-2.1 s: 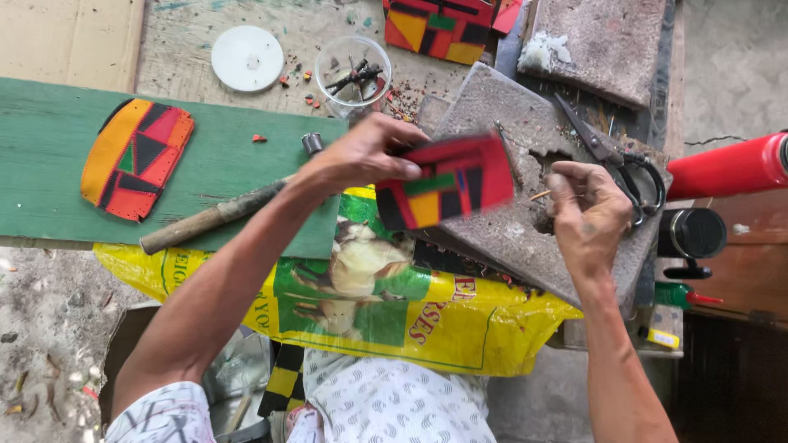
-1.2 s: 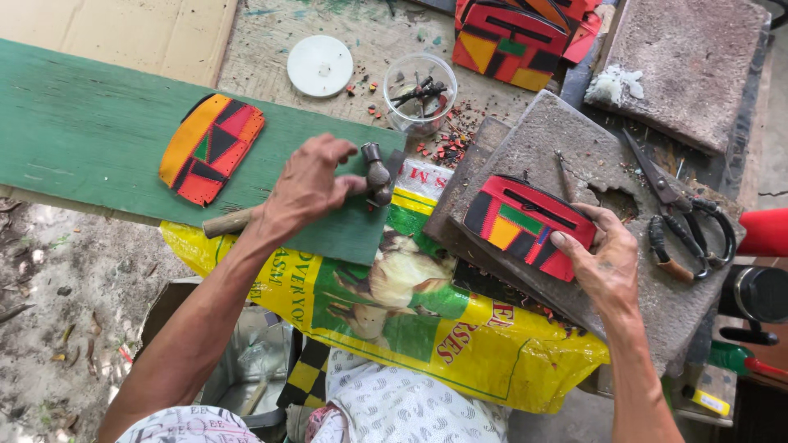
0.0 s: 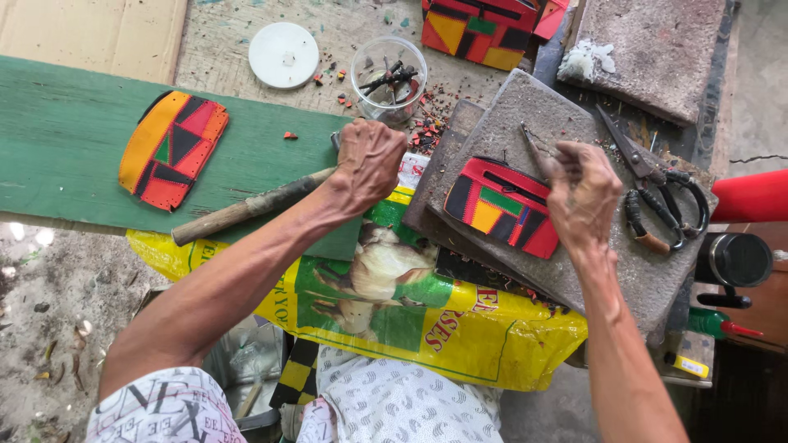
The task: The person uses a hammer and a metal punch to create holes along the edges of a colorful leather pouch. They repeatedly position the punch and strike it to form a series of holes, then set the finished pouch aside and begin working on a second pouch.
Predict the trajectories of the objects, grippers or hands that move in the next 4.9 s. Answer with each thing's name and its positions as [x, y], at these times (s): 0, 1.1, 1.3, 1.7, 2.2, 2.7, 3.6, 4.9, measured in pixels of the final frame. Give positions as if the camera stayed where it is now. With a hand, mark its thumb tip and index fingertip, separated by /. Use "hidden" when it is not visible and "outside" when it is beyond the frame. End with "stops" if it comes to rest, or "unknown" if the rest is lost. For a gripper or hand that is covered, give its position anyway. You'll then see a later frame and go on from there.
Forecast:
red patchwork leather pouch with zipper slot: [502, 207] [502, 207] [502, 207] [502, 207] [502, 207] [518, 204] [520, 199] [508, 207]
ball-peen hammer with wooden handle: [265, 203] [265, 203] [265, 203] [362, 232] [538, 236] [602, 242] [595, 214] [629, 244]
flat dark metal punch: hidden [422, 155] [332, 162] [332, 153] [345, 119] [443, 151] [467, 158] [472, 181]
left hand: [383, 149]/[381, 156] [399, 157]/[402, 151] [315, 143]/[307, 147] [316, 138]/[316, 140] [352, 112]/[355, 100] [448, 152]/[443, 146] [461, 175]/[467, 169] [448, 201]/[455, 187]
right hand: [553, 158]/[560, 146] [484, 190]/[466, 181] [416, 219]/[405, 206] [368, 244]/[399, 191] [529, 259]/[533, 227] [561, 228]/[581, 215] [548, 208]/[583, 197] [614, 217]/[623, 221]

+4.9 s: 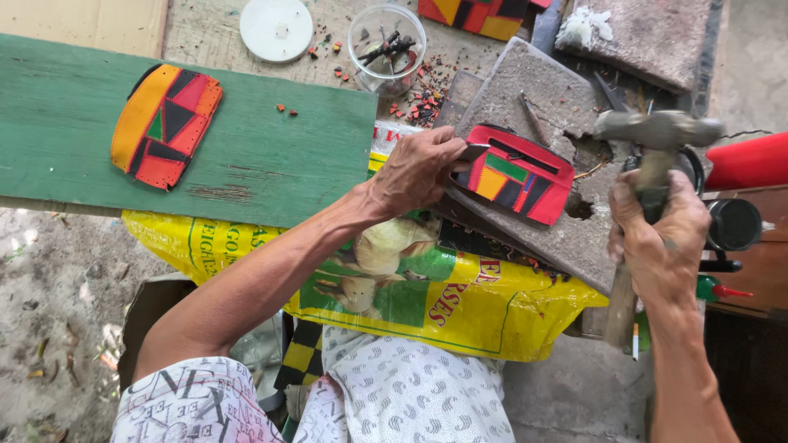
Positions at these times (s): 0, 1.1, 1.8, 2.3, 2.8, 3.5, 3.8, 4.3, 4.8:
red patchwork leather pouch with zipper slot: [515, 174] [515, 174] [515, 174] [511, 170] [513, 170] [511, 180] [510, 182] [510, 184] [509, 197]
ball-peen hammer with wooden handle: [646, 197] [564, 187] [560, 177] [525, 187] [531, 172] [527, 165] [528, 168] [528, 170] [588, 171]
flat dark metal punch: [472, 153] [464, 156] [465, 158] [456, 137] [462, 104] [466, 114] [458, 126] [462, 126] [471, 148]
left hand: [447, 175]/[454, 160] [441, 174]/[446, 163] [448, 172]/[445, 164] [440, 145]/[446, 148] [464, 115]/[463, 116] [470, 124]/[469, 119] [461, 143]/[456, 136] [466, 146]/[459, 137] [464, 161]/[455, 154]
right hand: [617, 185]/[625, 189] [562, 164]/[575, 173] [559, 175]/[570, 170] [523, 215]/[539, 205] [519, 212]/[536, 204] [516, 215]/[534, 206] [516, 215]/[533, 206] [514, 217]/[533, 209] [554, 193]/[564, 192]

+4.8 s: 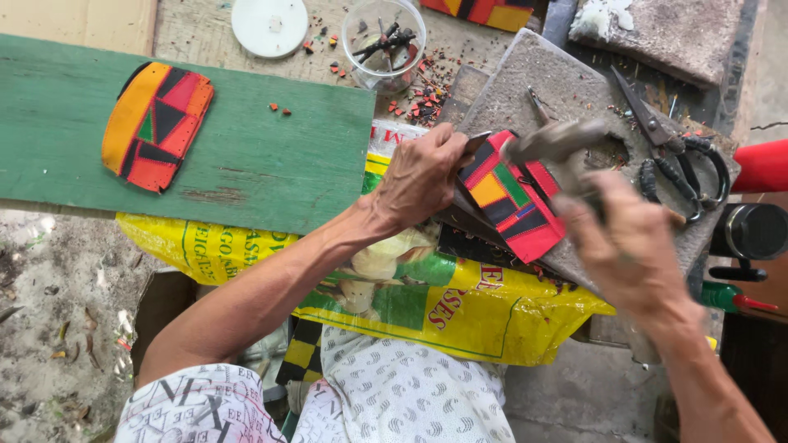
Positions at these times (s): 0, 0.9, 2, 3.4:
red patchwork leather pouch with zipper slot: [512, 196] [512, 196] [511, 186] [513, 153]
ball-peen hammer with wooden handle: [585, 197] [576, 166] [528, 200] [559, 207]
left hand: [467, 157]/[457, 150] [463, 161]/[462, 151] [401, 117]/[401, 114] [474, 108]/[479, 101]
right hand: [560, 196]/[571, 195] [564, 166]/[588, 159] [526, 223]/[544, 215] [545, 212]/[556, 214]

